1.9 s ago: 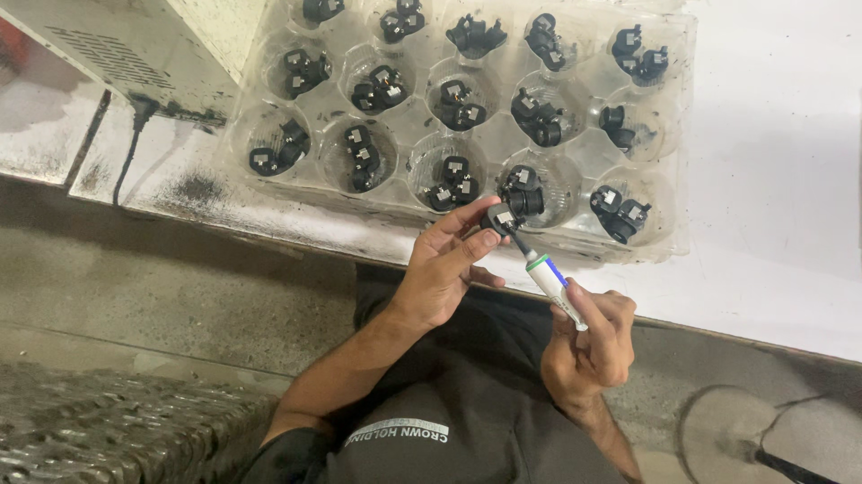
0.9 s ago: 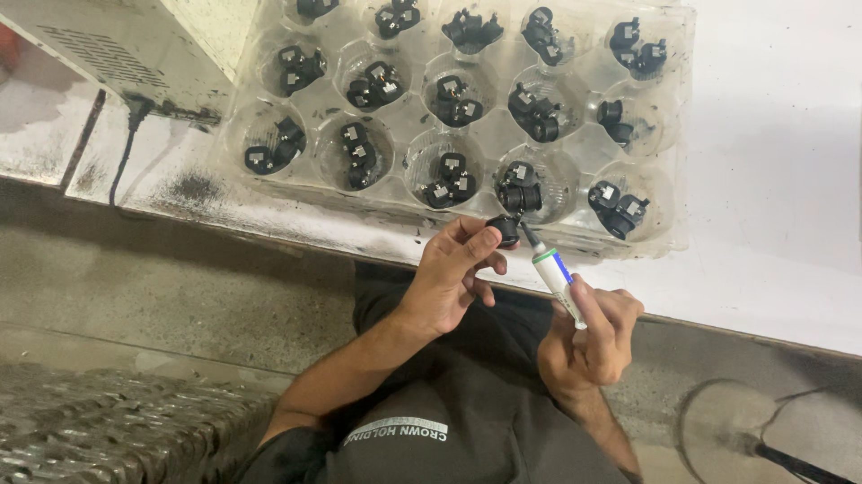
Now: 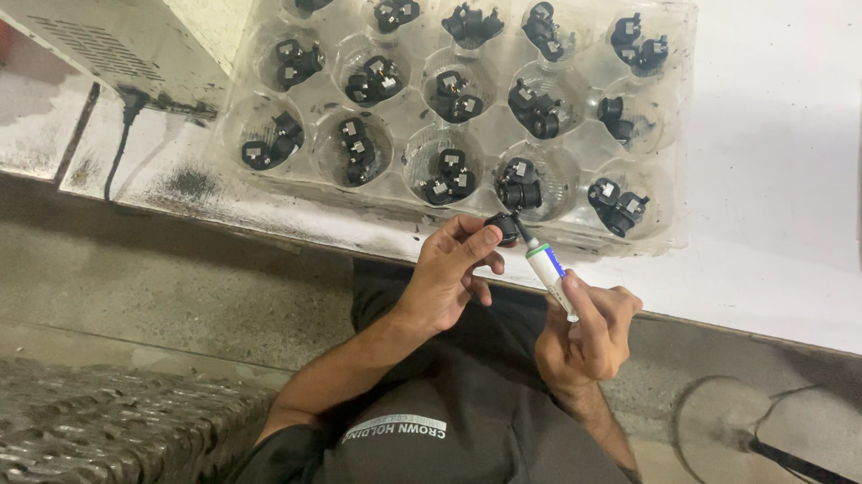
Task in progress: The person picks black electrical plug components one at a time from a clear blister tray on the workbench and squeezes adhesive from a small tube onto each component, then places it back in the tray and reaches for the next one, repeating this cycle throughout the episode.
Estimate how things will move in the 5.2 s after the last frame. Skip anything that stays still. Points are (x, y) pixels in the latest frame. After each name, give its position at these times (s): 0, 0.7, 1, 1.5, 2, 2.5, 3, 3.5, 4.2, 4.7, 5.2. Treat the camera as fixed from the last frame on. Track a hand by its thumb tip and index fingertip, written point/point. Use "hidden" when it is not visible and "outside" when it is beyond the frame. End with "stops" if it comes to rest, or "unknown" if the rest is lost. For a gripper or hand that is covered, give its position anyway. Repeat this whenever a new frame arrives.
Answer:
white adhesive tube with black nozzle: (548, 270) (548, 274) (571, 254) (717, 252) (783, 254) (738, 238) (607, 250) (541, 274) (541, 274) (534, 274) (546, 272)
black plug component: (501, 229) (499, 227) (498, 191) (658, 109) (649, 125) stops
black plug component: (610, 109) (610, 109) (610, 109) (620, 93) (630, 77) (640, 61) (507, 203) (495, 213) (495, 215) (487, 214) (489, 227)
left hand: (488, 233)/(492, 231) (479, 225)/(484, 235) (491, 189)/(494, 194) (667, 120)/(664, 100) (616, 103)/(634, 98) (643, 89)/(644, 65) (488, 218)/(502, 183) (479, 233)/(490, 194) (480, 235)/(487, 197) (474, 232)/(484, 197) (476, 230)/(480, 229)
right hand: (552, 290)/(572, 278) (553, 294)/(571, 282) (577, 279)/(592, 263) (716, 286)/(740, 272) (793, 284)/(806, 258) (754, 269)/(735, 240) (625, 279)/(633, 253) (550, 299)/(571, 284) (551, 296)/(568, 285) (543, 298)/(561, 285) (552, 294)/(571, 286)

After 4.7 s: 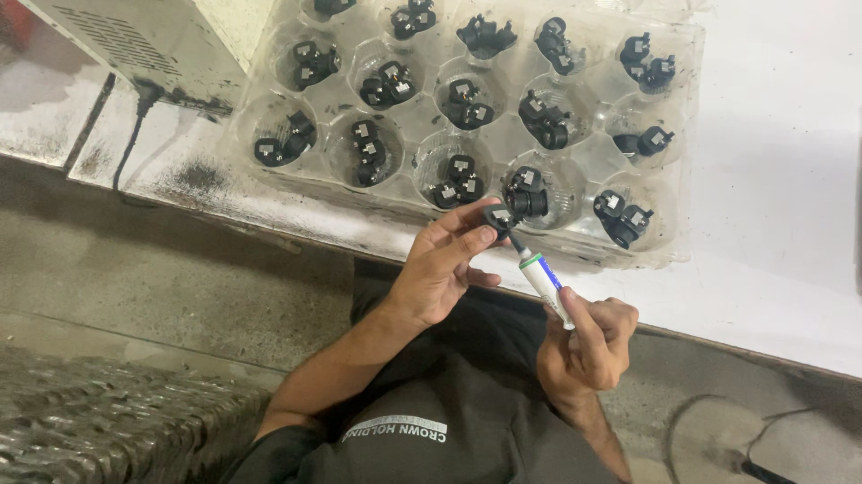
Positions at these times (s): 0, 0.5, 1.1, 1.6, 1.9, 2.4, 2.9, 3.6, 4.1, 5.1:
white adhesive tube with black nozzle: (541, 278) (554, 277) (549, 270) (546, 269) (546, 269) (550, 275) (644, 256) (720, 270) (768, 283) (680, 303)
black plug component: (498, 218) (500, 231) (503, 235) (500, 232) (499, 232) (499, 235) (565, 178) (638, 116) (628, 115) (628, 115)
black plug component: (626, 142) (626, 142) (626, 142) (626, 142) (626, 142) (626, 142) (626, 142) (626, 142) (620, 197) (604, 341)
left hand: (484, 235)/(495, 202) (486, 233)/(489, 233) (489, 236)/(492, 234) (487, 234)/(489, 232) (486, 234)/(489, 231) (484, 230)/(489, 238) (561, 185)/(560, 169) (640, 125)/(636, 110) (657, 162)/(629, 139) (599, 353)/(609, 324)
right hand: (549, 302)/(568, 290) (558, 299)/(578, 291) (556, 292)/(572, 281) (555, 294)/(569, 280) (555, 294)/(568, 280) (562, 300)/(574, 283) (642, 283)/(665, 268) (714, 298)/(747, 289) (776, 314)/(793, 291) (682, 332)/(713, 315)

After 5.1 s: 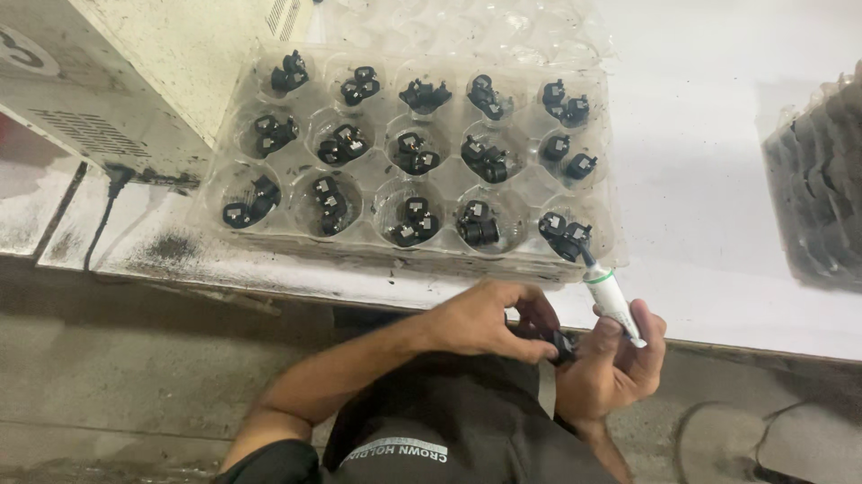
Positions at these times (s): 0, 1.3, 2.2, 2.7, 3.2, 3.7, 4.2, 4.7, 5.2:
white adhesive tube with black nozzle: (609, 297) (486, 298) (482, 299) (480, 301) (486, 297) (486, 296) (487, 298) (492, 303) (640, 273)
black plug component: (562, 347) (444, 254) (441, 259) (439, 259) (446, 270) (447, 271) (447, 272) (442, 261) (546, 168)
left hand: (547, 353)/(555, 326) (427, 268)/(435, 238) (425, 272)/(431, 243) (422, 271)/(432, 249) (427, 274)/(430, 272) (430, 276)/(434, 271) (431, 275)/(437, 272) (422, 258)/(432, 271) (550, 183)/(552, 160)
right hand: (614, 322)/(637, 304) (496, 314)/(504, 305) (492, 316)/(499, 309) (495, 319)/(497, 311) (496, 315)/(501, 309) (493, 312)/(499, 307) (496, 316)/(502, 310) (506, 321)/(508, 311) (642, 298)/(656, 294)

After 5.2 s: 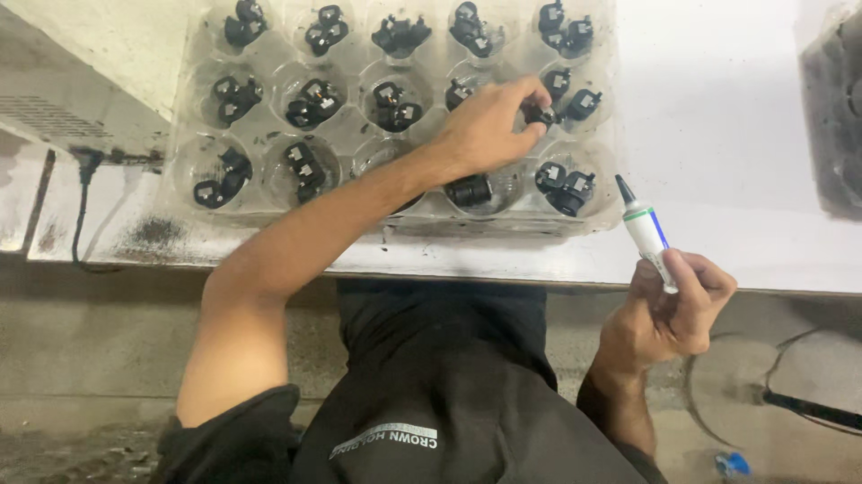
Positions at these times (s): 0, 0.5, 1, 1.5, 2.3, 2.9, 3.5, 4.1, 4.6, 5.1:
white adhesive tube with black nozzle: (646, 234) (722, 241) (730, 236) (704, 236) (607, 232) (552, 250) (506, 267) (476, 273) stops
black plug component: (537, 114) (563, 116) hidden hidden (560, 119) stops
black plug component: (579, 184) (579, 184) (579, 184) (578, 221) (577, 287) (536, 284) (445, 223) (432, 221) stops
left hand: (543, 132)/(544, 104) (532, 114)/(563, 110) (566, 119)/(580, 117) (590, 195)/(580, 171) (569, 299)/(563, 284) (499, 308)/(510, 282) (403, 262)/(414, 224) (405, 249)/(407, 209) stops
right hand: (648, 261)/(664, 257) (721, 272)/(744, 257) (730, 267)/(755, 248) (707, 271)/(730, 251) (626, 256)/(649, 252) (563, 280)/(584, 272) (522, 293)/(534, 286) (490, 293)/(503, 289) (493, 295)/(501, 292) (487, 297)/(499, 297)

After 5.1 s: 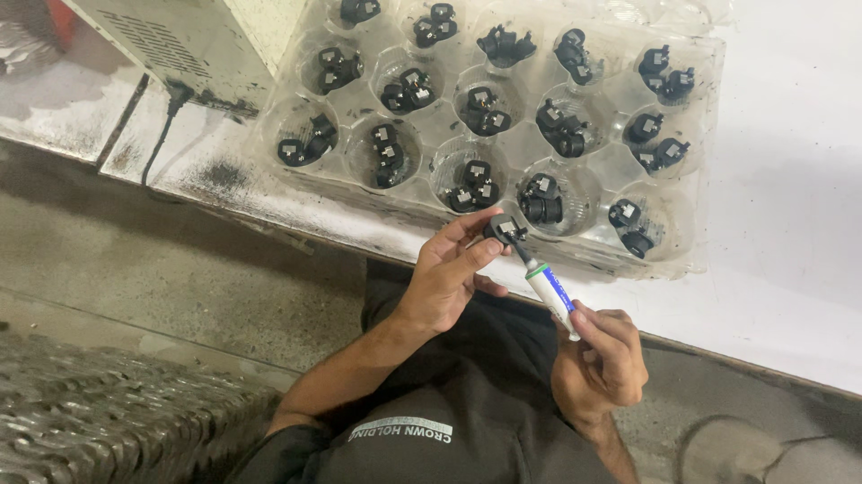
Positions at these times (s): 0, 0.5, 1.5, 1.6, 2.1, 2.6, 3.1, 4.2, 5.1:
white adhesive tube with black nozzle: (551, 289) (549, 292) (613, 272) (605, 271) (609, 265) (611, 268) (604, 268) (583, 293) (574, 285)
black plug component: (504, 229) (504, 245) (491, 243) (491, 244) (486, 240) (293, 163) (303, 162) (524, 244) (524, 245)
left hand: (490, 246)/(498, 212) (491, 252)/(499, 235) (472, 255)/(484, 243) (471, 255)/(482, 244) (465, 251)/(477, 241) (296, 189)/(268, 161) (299, 184)/(289, 156) (512, 248)/(515, 235) (512, 252)/(518, 236)
right hand: (558, 313)/(578, 315) (562, 317)/(578, 317) (615, 299)/(648, 281) (615, 300)/(642, 285) (615, 295)/(633, 281) (615, 303)/(641, 287) (608, 299)/(624, 286) (590, 311)/(613, 313) (577, 301)/(600, 305)

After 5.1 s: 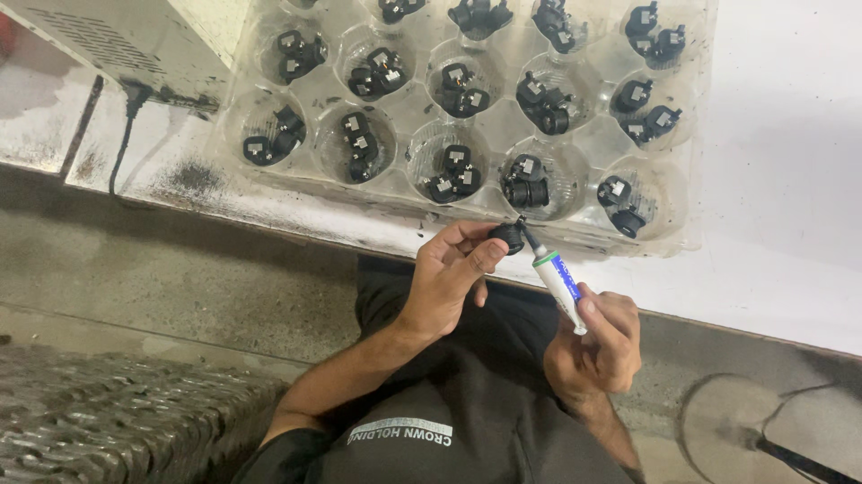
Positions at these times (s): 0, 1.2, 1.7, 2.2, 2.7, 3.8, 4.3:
white adhesive tube with black nozzle: (559, 281) (553, 285) (614, 265) (765, 288) (783, 289) (619, 277) (555, 284)
black plug component: (506, 238) (498, 235) (515, 210) (675, 195) (663, 206) stops
black plug component: (614, 191) (614, 191) (614, 191) hidden hidden (586, 324) (498, 218)
left hand: (491, 249)/(498, 230) (480, 233)/(492, 233) (513, 223)/(516, 199) (682, 216)/(672, 190) (618, 202)/(630, 190) (571, 339)/(582, 310) (483, 243)/(490, 200)
right hand: (563, 296)/(586, 302) (567, 308)/(582, 305) (622, 287)/(646, 284) (771, 318)/(798, 320) (793, 321)/(821, 319) (628, 306)/(652, 307) (559, 306)/(588, 310)

